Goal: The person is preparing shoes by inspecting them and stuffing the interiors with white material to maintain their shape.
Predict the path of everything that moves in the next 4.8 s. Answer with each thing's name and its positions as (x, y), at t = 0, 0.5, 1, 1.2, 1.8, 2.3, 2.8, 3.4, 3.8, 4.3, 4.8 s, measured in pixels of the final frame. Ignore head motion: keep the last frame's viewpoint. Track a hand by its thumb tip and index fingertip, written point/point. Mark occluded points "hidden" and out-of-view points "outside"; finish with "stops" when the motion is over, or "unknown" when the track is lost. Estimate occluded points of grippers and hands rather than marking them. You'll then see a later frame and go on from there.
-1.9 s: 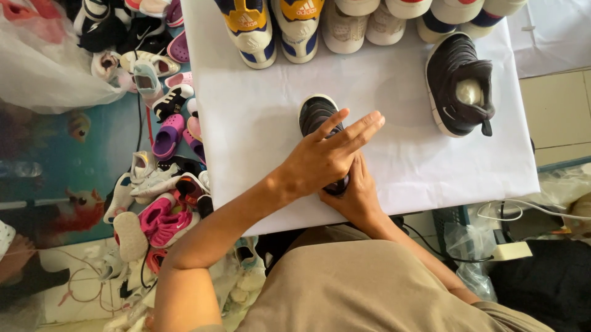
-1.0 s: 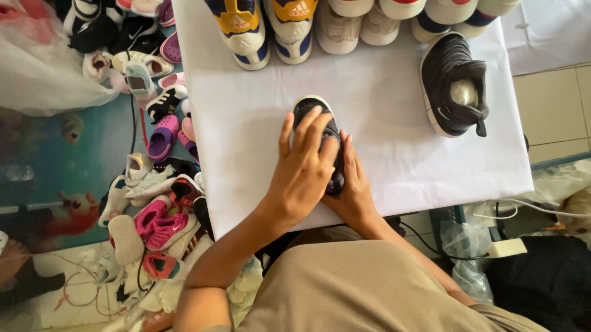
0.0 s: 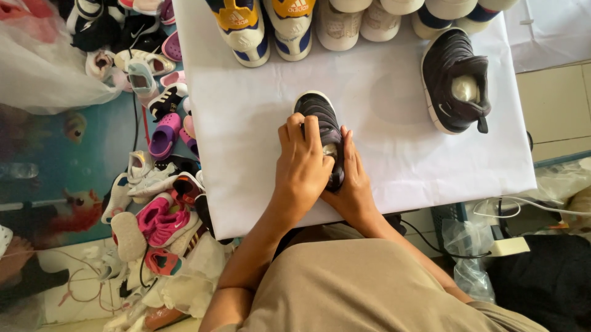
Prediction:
left hand: (318, 158)/(316, 126) (328, 156)/(316, 131) (322, 151)/(313, 132) (322, 152)/(314, 131) (331, 149)/(313, 127) (322, 161)/(305, 155) (322, 151)/(313, 149) (313, 148)/(316, 145) (317, 154)/(318, 146) (324, 161)/(318, 152) (324, 146)/(320, 151)
right hand: (310, 184)/(349, 134) (309, 183)/(349, 133) (309, 181)/(348, 132) (307, 182)/(349, 131) (309, 180)/(348, 131) (313, 185)/(342, 128) (340, 168)/(341, 156) (333, 161)/(335, 152) (330, 154)/(333, 149) (335, 152)/(334, 152) (334, 149)/(334, 150)

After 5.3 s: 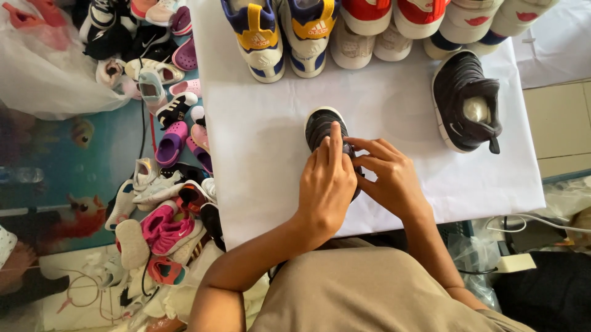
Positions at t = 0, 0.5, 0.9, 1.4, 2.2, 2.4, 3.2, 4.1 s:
left hand: (337, 152)/(339, 161) (338, 159)/(339, 168) (324, 164)/(327, 168) (336, 152)/(336, 156) (336, 157)/(335, 167) (339, 162)/(337, 173) (333, 165)/(334, 163) (335, 170)/(319, 156)
right hand: (347, 166)/(352, 168) (342, 164)/(352, 166) (347, 161)/(348, 165) (339, 163)/(352, 160) (345, 164)/(350, 170) (343, 164)/(351, 172) (351, 163)/(350, 158) (346, 162)/(354, 141)

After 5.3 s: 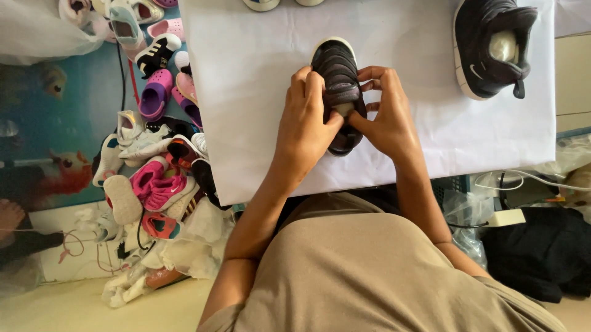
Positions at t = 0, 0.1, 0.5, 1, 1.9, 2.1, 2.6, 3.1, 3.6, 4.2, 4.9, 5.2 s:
left hand: (333, 114)/(321, 96) (331, 112)/(322, 94) (326, 106)/(323, 90) (324, 108)/(321, 94) (335, 120)/(323, 93) (336, 123)/(330, 83) (329, 120)/(334, 68) (333, 125)/(330, 61) (344, 124)/(333, 62) (348, 124)/(335, 71) (350, 111)/(334, 68) (349, 108)/(333, 67)
right hand: (352, 112)/(362, 81) (355, 108)/(362, 82) (347, 101)/(362, 82) (337, 111)/(361, 83) (350, 112)/(365, 74) (352, 123)/(367, 70) (350, 123)/(361, 60) (353, 121)/(359, 58) (352, 121)/(357, 65) (353, 123)/(354, 70) (349, 113)/(354, 71) (349, 105)/(354, 70)

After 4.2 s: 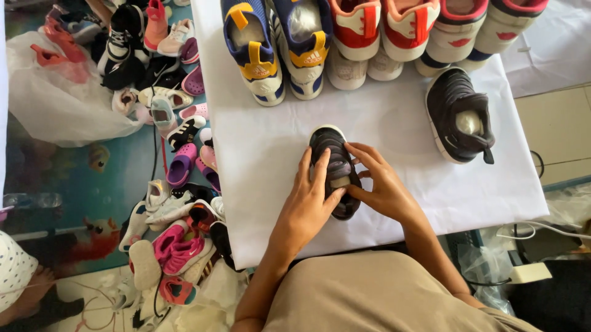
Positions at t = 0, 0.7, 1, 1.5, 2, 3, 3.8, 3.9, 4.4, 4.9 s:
left hand: (342, 190)/(327, 148) (343, 179)/(327, 145) (341, 177)/(325, 145) (345, 189)/(330, 195) (356, 213)/(339, 194) (344, 219)/(345, 193) (361, 219)/(339, 206) (363, 221)/(342, 208) (336, 186)/(330, 180) (334, 186)/(320, 168)
right hand: (348, 188)/(344, 145) (343, 181)/(343, 147) (342, 174)/(343, 146) (344, 170)/(344, 146) (346, 169)/(344, 145) (349, 167)/(346, 146) (352, 162)/(341, 146) (353, 163)/(342, 146) (351, 161)/(346, 142) (344, 188)/(341, 145)

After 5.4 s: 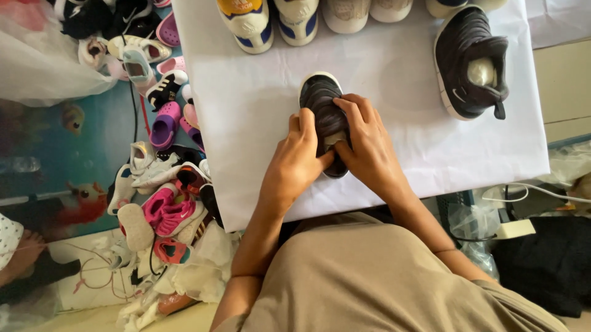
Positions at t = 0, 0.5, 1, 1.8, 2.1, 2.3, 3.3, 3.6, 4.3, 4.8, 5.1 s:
left hand: (330, 157)/(312, 123) (321, 146)/(314, 122) (323, 137)/(312, 123) (319, 134)/(321, 134) (338, 128)/(341, 133) (347, 119)/(336, 142) (334, 148)/(333, 148) (358, 157)/(334, 127) (371, 158)/(317, 114) (359, 160)/(322, 132) (357, 158)/(328, 139)
right hand: (342, 145)/(337, 101) (343, 146)/(346, 104) (348, 133)/(347, 102) (345, 139)/(361, 104) (327, 172)/(356, 119) (326, 165)/(358, 119) (324, 163)/(357, 118) (331, 158)/(358, 120) (346, 148)/(359, 119) stops

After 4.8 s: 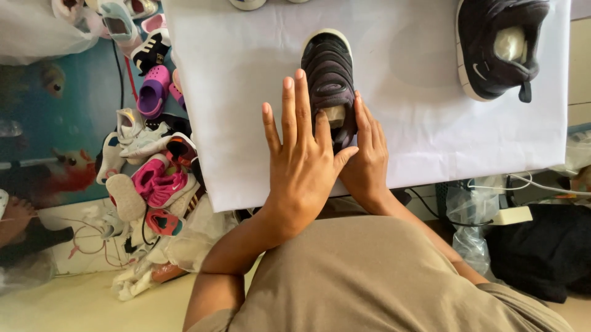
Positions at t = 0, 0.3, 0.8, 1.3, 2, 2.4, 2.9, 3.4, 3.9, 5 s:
left hand: (356, 145)/(317, 112) (354, 143)/(323, 120) (355, 147)/(325, 129) (358, 155)/(326, 137) (369, 146)/(346, 116) (367, 141)/(351, 122) (359, 137)/(339, 133) (353, 131)/(332, 118) (357, 124)/(343, 112) (347, 128)/(328, 117)
right hand: (343, 133)/(361, 102) (342, 135)/(362, 103) (325, 144)/(363, 103) (340, 136)/(362, 104) (330, 140)/(362, 104) (322, 147)/(363, 103) (331, 141)/(363, 99) (323, 143)/(361, 99) (329, 139)/(362, 99) (325, 144)/(363, 100)

